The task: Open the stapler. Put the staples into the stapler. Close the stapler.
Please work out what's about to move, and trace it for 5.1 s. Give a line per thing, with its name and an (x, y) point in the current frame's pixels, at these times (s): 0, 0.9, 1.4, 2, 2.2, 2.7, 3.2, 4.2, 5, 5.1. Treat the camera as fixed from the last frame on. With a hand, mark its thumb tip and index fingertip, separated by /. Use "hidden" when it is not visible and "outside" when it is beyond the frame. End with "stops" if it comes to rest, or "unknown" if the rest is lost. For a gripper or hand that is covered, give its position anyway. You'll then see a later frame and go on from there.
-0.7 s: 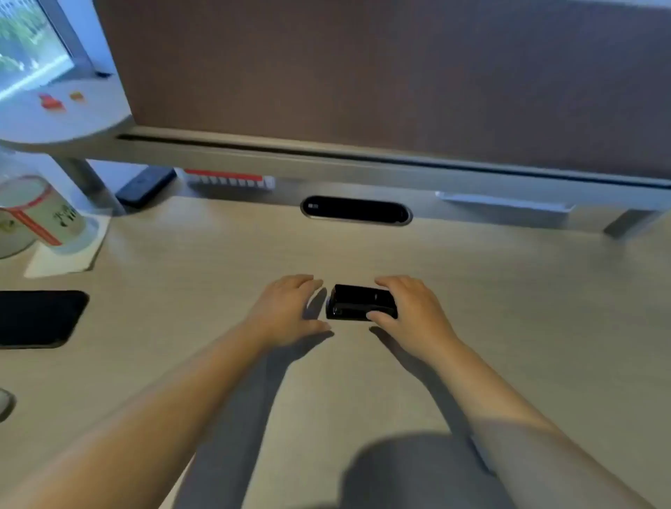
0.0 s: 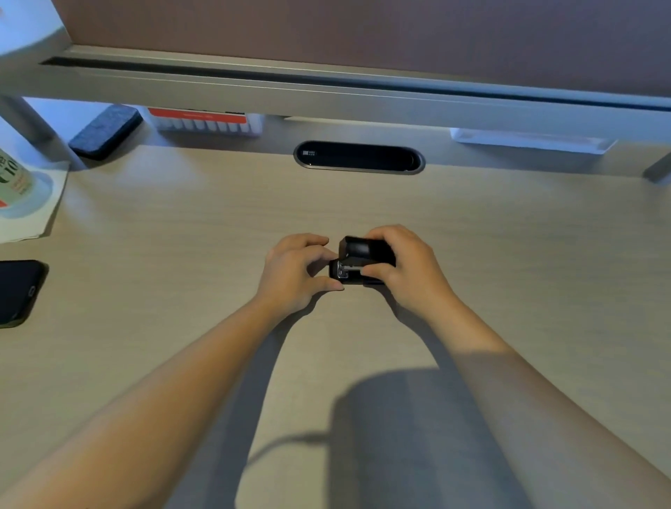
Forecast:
black stapler: (363, 262) (420, 267) (432, 316) (431, 368) (436, 426) outside outside outside (409, 497) (411, 500)
silver strip of staples: (511, 427) (511, 427) (511, 427) (501, 430) (471, 478) outside outside outside hidden hidden
left hand: (341, 282)/(335, 257) (344, 286)/(338, 260) (355, 328)/(350, 304) (358, 378)/(345, 345) (355, 431)/(343, 389) outside/(345, 456) outside/(348, 462) outside/(347, 459) (305, 470)/(304, 427) (304, 467)/(304, 422)
right hand: (361, 266)/(358, 242) (488, 246)/(517, 220) (500, 340)/(533, 312) (502, 430)/(498, 418) (476, 482)/(466, 457) outside/(385, 483) outside/(374, 492) outside (475, 501)/(523, 457) (481, 504)/(549, 464)

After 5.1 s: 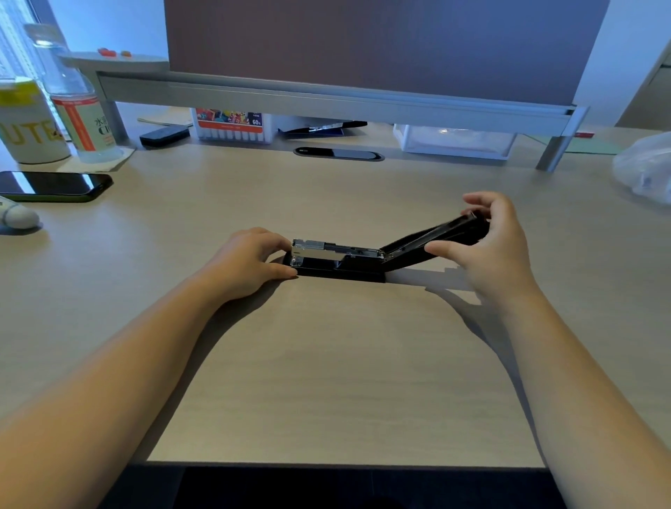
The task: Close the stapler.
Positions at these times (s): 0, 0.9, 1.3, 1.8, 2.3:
black stapler: (377, 259) (353, 251) (362, 254) (362, 256) (354, 217)
left hand: (297, 265)/(298, 243) (331, 263)/(324, 246) (332, 220)/(325, 245) (339, 260)/(330, 250) (326, 228)/(322, 216)
right hand: (424, 241)/(457, 196) (351, 249)/(355, 206) (374, 273)/(384, 232) (390, 275)/(397, 240) (378, 230)/(386, 212)

